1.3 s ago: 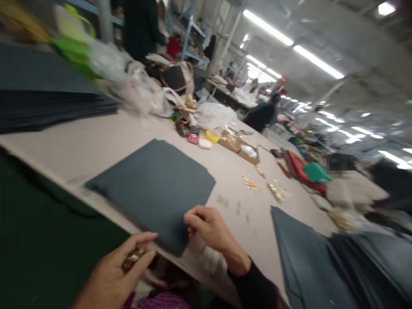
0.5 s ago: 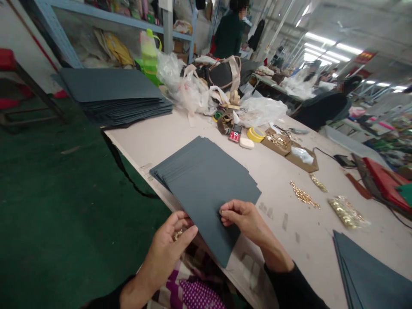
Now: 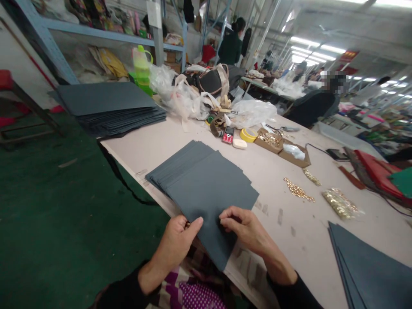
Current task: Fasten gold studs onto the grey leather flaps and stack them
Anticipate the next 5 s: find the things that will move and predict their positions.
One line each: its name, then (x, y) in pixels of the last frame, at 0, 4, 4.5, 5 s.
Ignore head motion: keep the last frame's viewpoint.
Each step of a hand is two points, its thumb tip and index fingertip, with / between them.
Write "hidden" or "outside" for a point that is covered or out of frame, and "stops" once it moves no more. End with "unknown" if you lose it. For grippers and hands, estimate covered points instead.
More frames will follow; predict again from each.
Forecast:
grey leather flap: (209, 202) hidden (263, 205) (261, 233)

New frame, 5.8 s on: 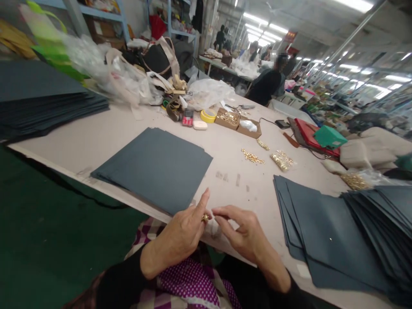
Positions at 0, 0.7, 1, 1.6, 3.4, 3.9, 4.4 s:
grey leather flap: (156, 167) (156, 167) (156, 167) (175, 201) hidden hidden (220, 198)
handful of gold studs: (205, 218) (178, 206) (168, 201) (129, 229) hidden hidden hidden
left hand: (202, 220)/(208, 190) (177, 214)/(187, 183) (166, 202)/(170, 180) (146, 217)/(152, 207) unknown
right hand: (221, 218)/(212, 214) (190, 211)/(181, 210) (176, 193)/(169, 193) (180, 201)/(178, 203) (251, 158)/(255, 159) (249, 163)/(252, 165) (254, 156)/(253, 160)

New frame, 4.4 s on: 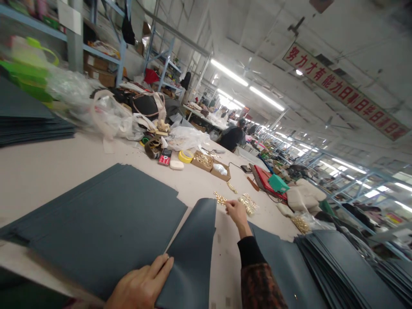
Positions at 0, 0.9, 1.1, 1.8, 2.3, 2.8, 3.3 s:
grey leather flap: (193, 253) (190, 255) (191, 256) (190, 254) (285, 260) (288, 275) (288, 275)
handful of gold studs: hidden hidden hidden hidden (185, 282) (175, 284) hidden
left hand: (140, 297)/(174, 258) (150, 293)/(171, 266) (150, 289)/(171, 264) unknown
right hand: (227, 200)/(226, 204) (173, 255)/(169, 259) (172, 254)/(170, 258) (192, 242)/(199, 227) (299, 254)/(304, 238) (185, 282)/(180, 272) (122, 286)/(107, 302)

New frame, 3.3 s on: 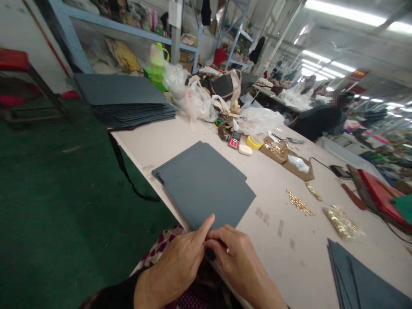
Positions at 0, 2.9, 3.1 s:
grey leather flap: (206, 187) (265, 244) (266, 241)
left hand: (199, 246)/(214, 217) (219, 248)/(244, 237) (221, 251)/(242, 237)
right hand: (211, 239)/(203, 245) (327, 209)/(323, 212) (294, 217)/(289, 217)

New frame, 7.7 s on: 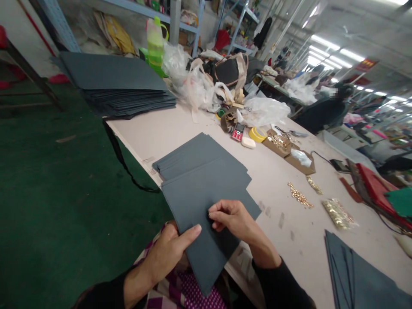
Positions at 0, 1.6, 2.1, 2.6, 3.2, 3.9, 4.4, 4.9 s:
grey leather flap: (209, 219) hidden hidden (264, 230) (267, 235) (264, 229) (270, 235) outside
right hand: (208, 215)/(209, 216) (308, 203)/(302, 201) (303, 199)/(306, 200) (316, 200)/(310, 202) (249, 229)/(244, 230) (244, 225)/(248, 228) (277, 230)/(293, 216) outside

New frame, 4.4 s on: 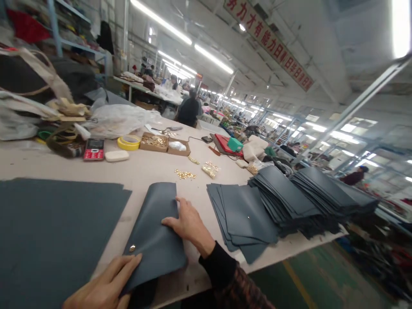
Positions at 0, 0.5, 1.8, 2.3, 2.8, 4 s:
grey leather flap: (156, 233) (240, 211) (233, 212) (235, 214) stops
grey leather flap: (55, 236) (55, 236) (55, 236) (55, 236) (55, 236) (18, 264)
handful of gold studs: hidden (195, 231) (215, 211) (213, 217) (209, 226) hidden
left hand: (117, 283)/(141, 258) (206, 226)/(201, 221) (225, 210)/(217, 204) (235, 216)/(230, 215) (213, 227)/(207, 209) outside
right hand: (162, 223)/(173, 199) (264, 204)/(263, 193) (253, 205)/(250, 198) (252, 204)/(250, 199) (244, 214)/(239, 208) (26, 267)/(22, 275)

